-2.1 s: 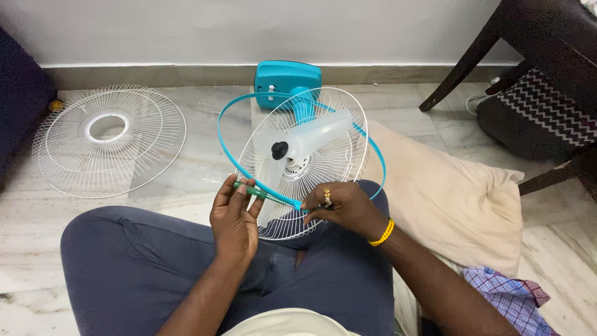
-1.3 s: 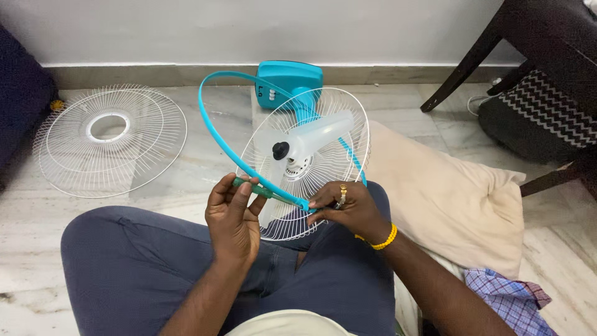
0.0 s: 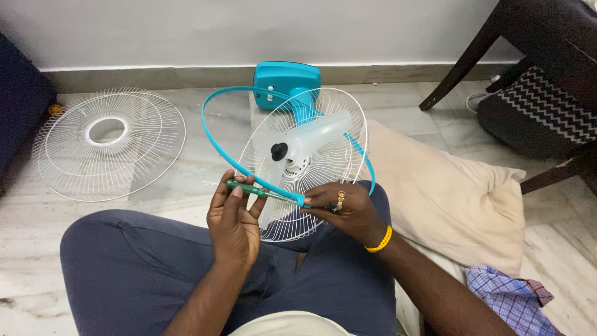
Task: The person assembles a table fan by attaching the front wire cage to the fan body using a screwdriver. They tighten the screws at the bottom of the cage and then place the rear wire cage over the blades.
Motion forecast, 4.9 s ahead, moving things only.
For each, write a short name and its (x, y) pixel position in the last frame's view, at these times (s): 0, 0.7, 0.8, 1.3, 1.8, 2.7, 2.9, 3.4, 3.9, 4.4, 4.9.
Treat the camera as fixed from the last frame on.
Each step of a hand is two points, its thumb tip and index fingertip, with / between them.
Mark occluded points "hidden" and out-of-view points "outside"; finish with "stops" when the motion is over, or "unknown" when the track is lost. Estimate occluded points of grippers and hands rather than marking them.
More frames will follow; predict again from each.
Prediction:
blue plastic rim ring: (288, 147) (326, 134) (325, 131) (308, 124) (319, 139) (276, 133) (268, 131) (273, 139) (266, 148) (271, 146) (271, 147)
green-handled screwdriver: (257, 191) (187, 148) (184, 154) (160, 154) stops
blue table fan with white blades and cage: (298, 149) (298, 149) (298, 149) (298, 149) (305, 142) (273, 125) stops
left hand: (239, 188)/(234, 172) (196, 155)/(191, 148) (192, 162)/(191, 157) (225, 149)/(221, 154) (241, 167)/(245, 172) (201, 122)/(213, 124) (201, 128)/(199, 120) (198, 138)/(187, 118) (188, 138)/(181, 122) (190, 142)/(184, 125) (188, 146)/(183, 132)
right hand: (307, 213)/(311, 204) (306, 182)/(313, 180) (306, 180)/(314, 180) (312, 192)/(319, 191) (336, 198)/(339, 195) (276, 195)/(282, 197) (274, 202)/(278, 199) (295, 200)/(296, 185) (344, 150)/(347, 142) (354, 124)/(349, 126) (350, 126)/(351, 122)

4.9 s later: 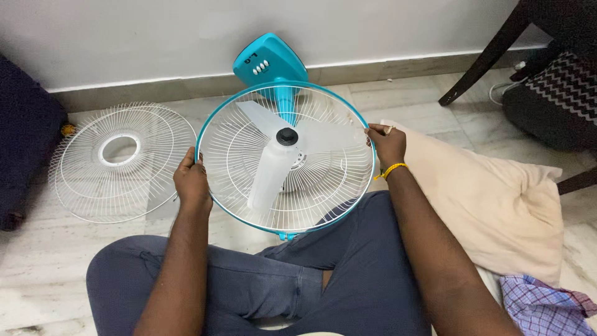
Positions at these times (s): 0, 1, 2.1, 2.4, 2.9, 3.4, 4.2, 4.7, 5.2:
blue plastic rim ring: (285, 158) (289, 153) (291, 154) (291, 155) (290, 155) (293, 159) (296, 163) stops
blue table fan with white blades and cage: (285, 139) (289, 133) (290, 130) (290, 128) (290, 128) (292, 130) (296, 133) (294, 137) (294, 138)
left hand: (201, 162)/(195, 149) (206, 154)/(201, 143) (218, 114)/(219, 120) (221, 115)/(217, 124) (235, 93)/(232, 99) (241, 92)/(241, 97) (257, 85)/(250, 93) (265, 88)/(251, 88) (271, 81)/(268, 86)
right hand: (366, 130)/(368, 126) (365, 119)/(364, 115) (359, 106)/(359, 106) (358, 104)/(355, 110) (351, 97)/(351, 97) (339, 87)/(342, 90) (321, 81)/(324, 82) (311, 80)/(315, 82) (312, 78)/(312, 81)

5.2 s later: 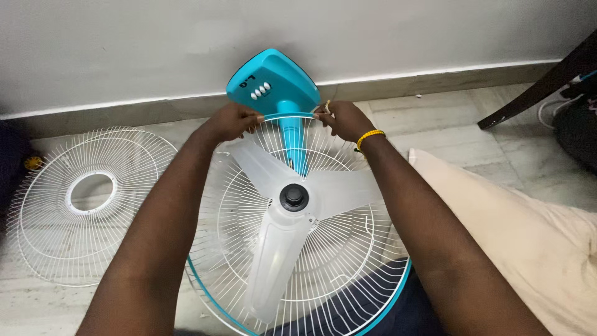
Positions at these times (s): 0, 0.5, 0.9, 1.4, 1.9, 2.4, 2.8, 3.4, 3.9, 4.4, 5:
blue plastic rim ring: (297, 227) (294, 233) (290, 220) (280, 201) (276, 211) (276, 230) (274, 225) (274, 227) (274, 226) (276, 234) (276, 232)
blue table fan with white blades and cage: (294, 196) (289, 198) (283, 190) (273, 175) (275, 185) (271, 201) (271, 199) (270, 200) (271, 200) (272, 207) (273, 206)
left hand: (263, 119)/(260, 124) (218, 149)/(223, 140) (188, 170)/(191, 156) (164, 214)/(158, 200) (161, 248)/(151, 226) (154, 255)/(149, 233) (156, 254)/(153, 233) (153, 246)/(151, 233) (151, 248)/(154, 234) (160, 257)/(154, 243) (172, 267)/(162, 245)
right hand: (316, 116)/(316, 117) (337, 127)/(330, 122) (355, 137)/(349, 124) (387, 176)/(385, 156) (382, 231)/(383, 215) (390, 216)/(391, 212) (391, 214)/(391, 192) (390, 210)/(389, 194) (394, 214)/(394, 195) (389, 234)/(392, 210) (384, 256)/(389, 226)

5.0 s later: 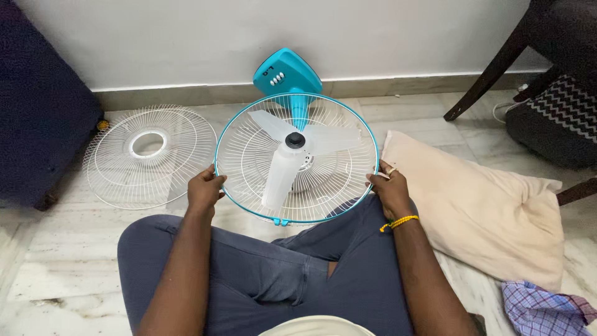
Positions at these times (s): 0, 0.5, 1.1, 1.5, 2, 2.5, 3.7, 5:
left hand: (226, 177)/(218, 165) (244, 198)/(239, 194) (271, 214)/(230, 204) (273, 218)/(239, 204) (266, 219)/(246, 202) (249, 215)/(249, 205) (243, 203)/(229, 196) (222, 159)/(213, 150)
right hand: (368, 176)/(374, 160) (360, 190)/(375, 166) (350, 203)/(381, 174) (346, 204)/(379, 174) (344, 202)/(375, 173) (351, 187)/(375, 164) (372, 163)/(378, 145) (371, 128)/(368, 122)

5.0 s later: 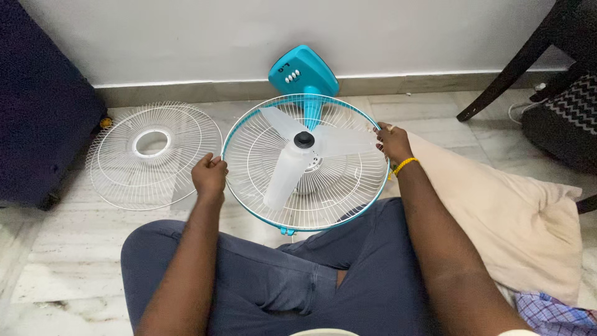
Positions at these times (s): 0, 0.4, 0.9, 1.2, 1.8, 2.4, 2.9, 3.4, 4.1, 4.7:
left hand: (224, 163)/(215, 154) (225, 139)/(228, 145) (233, 135)/(231, 133) (233, 136)/(232, 134) (234, 136)/(232, 136) (232, 141)/(227, 138) (223, 145)/(225, 142) (221, 151)/(223, 152) (216, 162)/(217, 164) (215, 167)/(216, 169)
right hand: (379, 133)/(376, 126) (366, 120)/(362, 121) (341, 97)/(342, 102) (314, 94)/(318, 99) (307, 94)/(310, 94) (347, 108)/(350, 115) (367, 131)/(370, 136) (379, 163)/(380, 162) (374, 183)/(385, 176) (277, 244)/(263, 227)

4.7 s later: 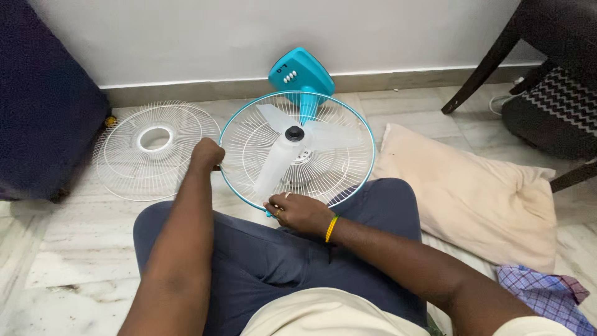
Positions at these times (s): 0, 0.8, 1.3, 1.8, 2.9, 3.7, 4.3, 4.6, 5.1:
left hand: (218, 154)/(218, 156) (225, 174)/(225, 176) (246, 196)/(249, 202) (266, 202)/(268, 203) (276, 212)/(275, 209) (278, 213)/(278, 212) (277, 211)/(275, 211) (275, 208)/(272, 210) (274, 208)/(261, 208)
right hand: (278, 219)/(264, 203) (282, 218)/(264, 201) (284, 223)/(261, 205) (288, 221)/(267, 206) (284, 218)/(285, 212) (285, 216)/(284, 214) (287, 214)/(283, 213) (306, 220)/(295, 209) (326, 216)/(313, 209)

